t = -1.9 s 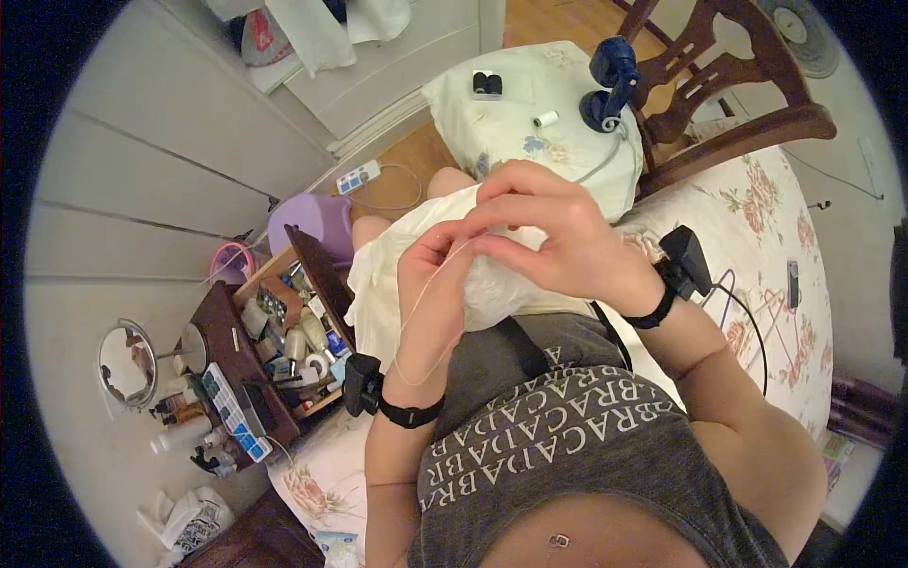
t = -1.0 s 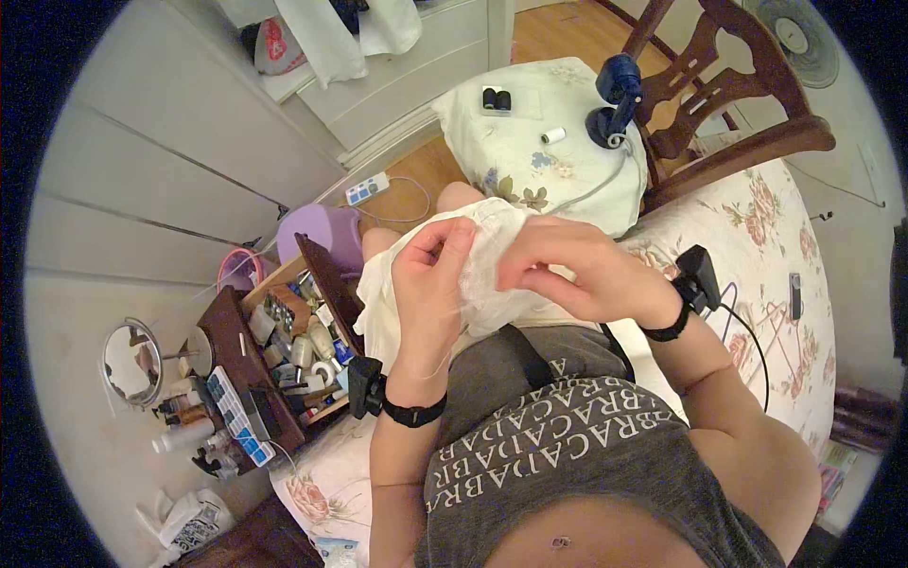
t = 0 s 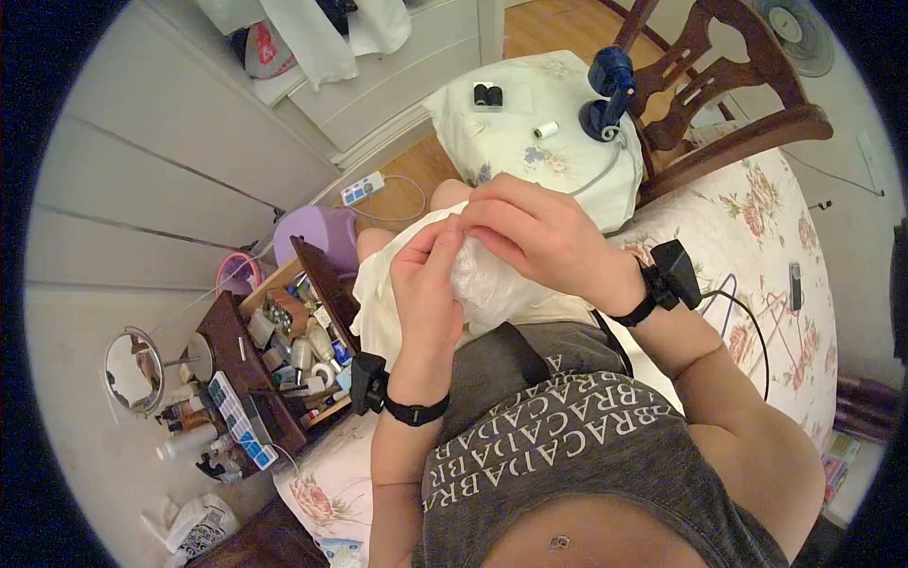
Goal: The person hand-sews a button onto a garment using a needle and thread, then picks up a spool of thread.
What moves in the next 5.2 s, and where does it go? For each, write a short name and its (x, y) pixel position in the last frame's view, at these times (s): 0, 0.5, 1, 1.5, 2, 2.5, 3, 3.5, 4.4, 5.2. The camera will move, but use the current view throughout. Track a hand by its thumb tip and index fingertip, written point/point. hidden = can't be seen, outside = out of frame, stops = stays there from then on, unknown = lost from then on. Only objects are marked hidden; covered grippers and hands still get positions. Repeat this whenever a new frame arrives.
sewing needle with white thread: (460, 219) (560, 226) (794, 372) (839, 401) (803, 258) (483, 217) (479, 218) stops
left hand: (450, 225)/(463, 215) (440, 226)/(454, 219) (431, 221)/(447, 214) (426, 216)/(429, 233) (432, 222)/(447, 214) (443, 225)/(458, 218) (440, 227)/(455, 219) unknown
right hand: (484, 236)/(480, 221) (572, 219)/(579, 203) (839, 370)/(830, 373) (885, 375)/(873, 392) (845, 219)/(844, 211) (500, 225)/(499, 215) (498, 226)/(500, 215) (495, 226)/(496, 215) (495, 231)/(495, 221) (494, 234)/(495, 223)

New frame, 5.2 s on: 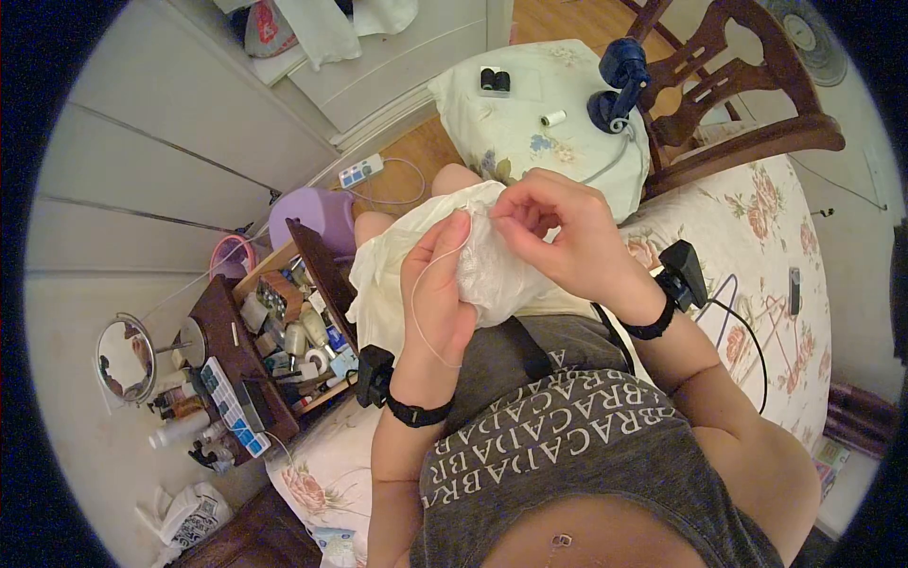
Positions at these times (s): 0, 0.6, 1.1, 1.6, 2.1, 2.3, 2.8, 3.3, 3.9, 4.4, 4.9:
sewing needle with white thread: (487, 214) (483, 223) (482, 222) (482, 222) (485, 222) (485, 221) (485, 221) (486, 223) (485, 217) (649, 93) (744, 107)

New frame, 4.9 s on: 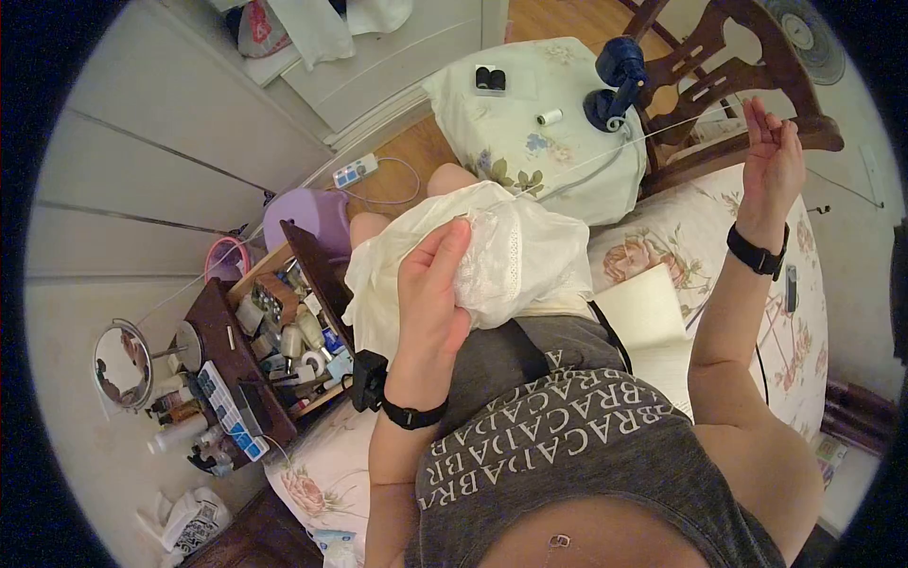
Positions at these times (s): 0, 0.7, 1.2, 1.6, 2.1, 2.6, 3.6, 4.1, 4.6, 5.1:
white garment: (481, 260) (491, 257) (491, 261) (487, 263) (489, 265) (488, 265) (489, 266) (489, 267) (489, 266) (493, 279)
sewing needle with white thread: (743, 108) (606, 164) (500, 209) (495, 211) (495, 214) (491, 218) (493, 219) (491, 219) (492, 218) (482, 239)
right hand: (791, 125)/(774, 120) (639, 145)/(629, 134) (525, 208)/(519, 199) (521, 210)/(515, 200) (521, 214)/(515, 205) (518, 219)/(510, 209) (519, 222)/(511, 213) (519, 224)/(510, 213) (517, 224)/(510, 214) (507, 248)/(500, 235)

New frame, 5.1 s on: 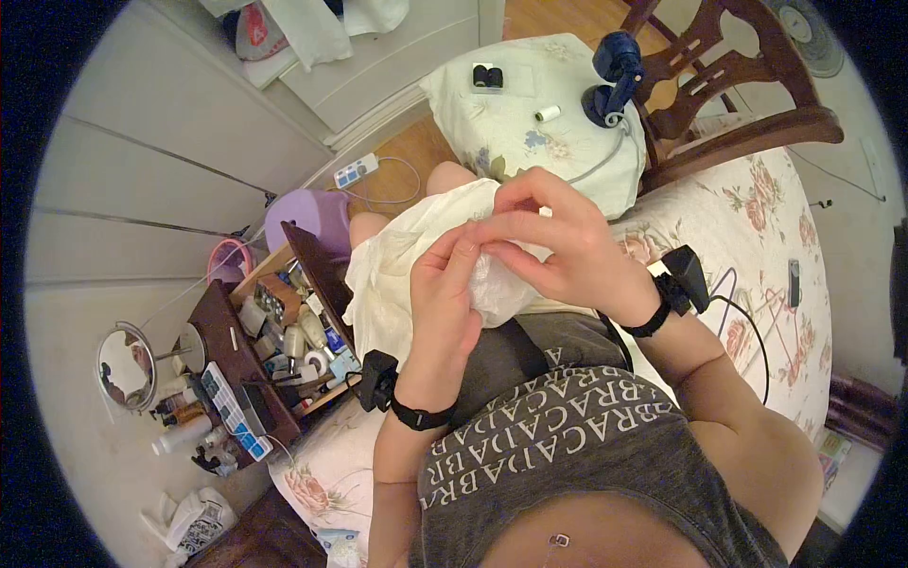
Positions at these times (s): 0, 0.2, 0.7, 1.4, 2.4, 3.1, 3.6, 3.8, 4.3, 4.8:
white garment: (488, 275) (489, 277) (484, 274) (477, 256) stops
sewing needle with white thread: (475, 236) (469, 233) (466, 223) (651, 248) (790, 260) (792, 263) (504, 229) (484, 222) stops
left hand: (471, 233)/(483, 222) (469, 232)/(485, 223) (456, 227)/(478, 221) (447, 221)/(460, 206) (436, 216)/(434, 197) (433, 212)/(430, 192) (454, 213)/(451, 191) stops
right hand: (500, 245)/(492, 231) (498, 246)/(488, 238) (492, 241)/(484, 223) (665, 248)/(680, 229) (851, 254)/(844, 255) (849, 255)/(841, 261) (520, 236)/(522, 228) (498, 233)/(500, 224) (494, 237)/(496, 229) unknown

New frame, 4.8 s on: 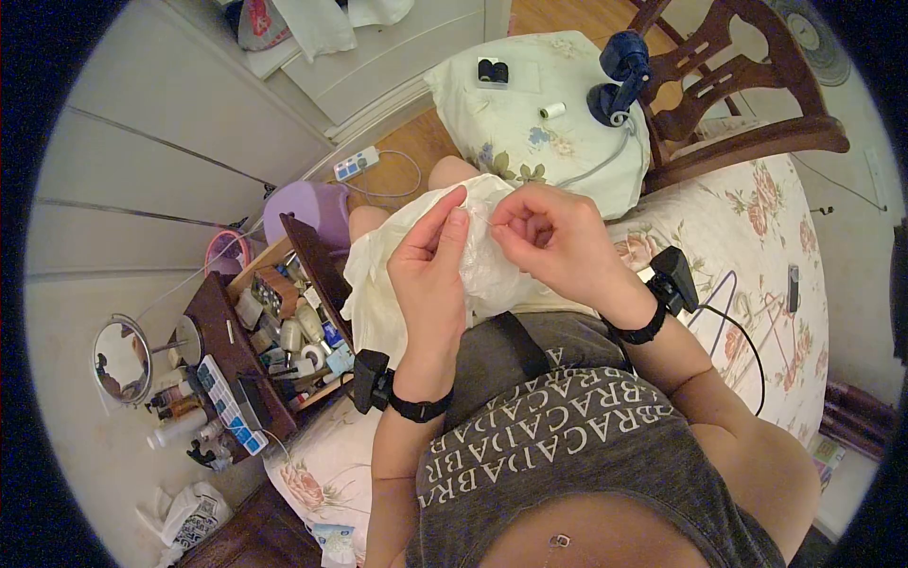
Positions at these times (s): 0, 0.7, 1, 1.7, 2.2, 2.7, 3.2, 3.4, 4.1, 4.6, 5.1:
white garment: (479, 259) (481, 259) (482, 259) hidden hidden (496, 256) (561, 237) (528, 231) (519, 192) (507, 188) (488, 167)
sewing needle with white thread: (484, 223) (483, 221) (483, 222) (485, 225) (484, 223) (489, 202) (538, 150) (640, 92) (706, 107) hidden hidden

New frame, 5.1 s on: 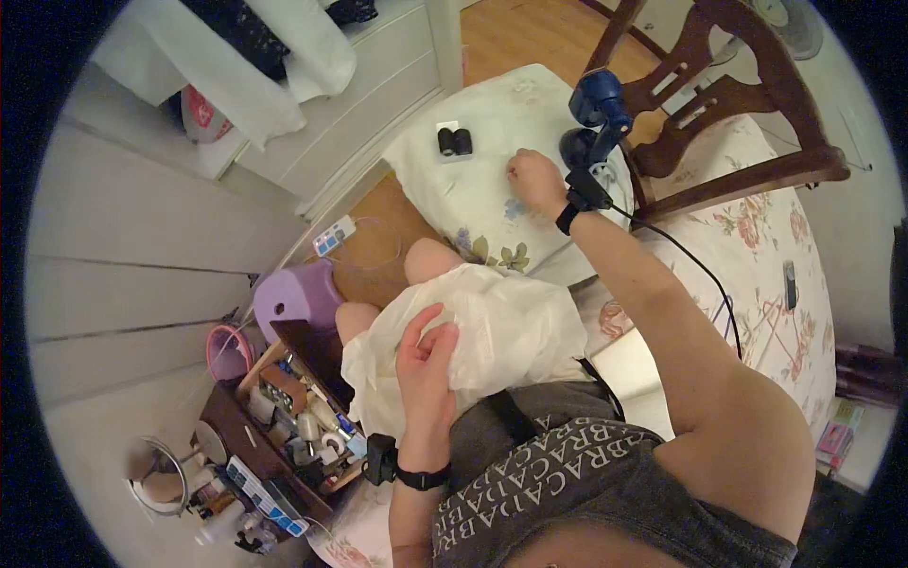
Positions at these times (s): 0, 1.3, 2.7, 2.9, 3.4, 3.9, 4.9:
white garment: (468, 338) (475, 484) (475, 484) (475, 484) (475, 484) (449, 451) (456, 522)
sewing needle with white thread: hidden (485, 411) (480, 420) (468, 408) (664, 283) (772, 66) (471, 407)
small white button: hidden (458, 382) (480, 391) (467, 391) (438, 371) (449, 388) (453, 387)
left hand: (453, 331)/(438, 307) (453, 392)/(460, 371) (476, 397)/(476, 385) (480, 396)/(472, 384) (439, 377)/(435, 359) (449, 397)/(451, 386) (446, 400)/(454, 381)
right hand: (514, 176)/(516, 172) (514, 394)/(486, 357) (487, 419)/(483, 402) (484, 414)/(474, 399) (744, 263)/(716, 244) (843, 86)/(823, 62) (493, 412)/(491, 406)

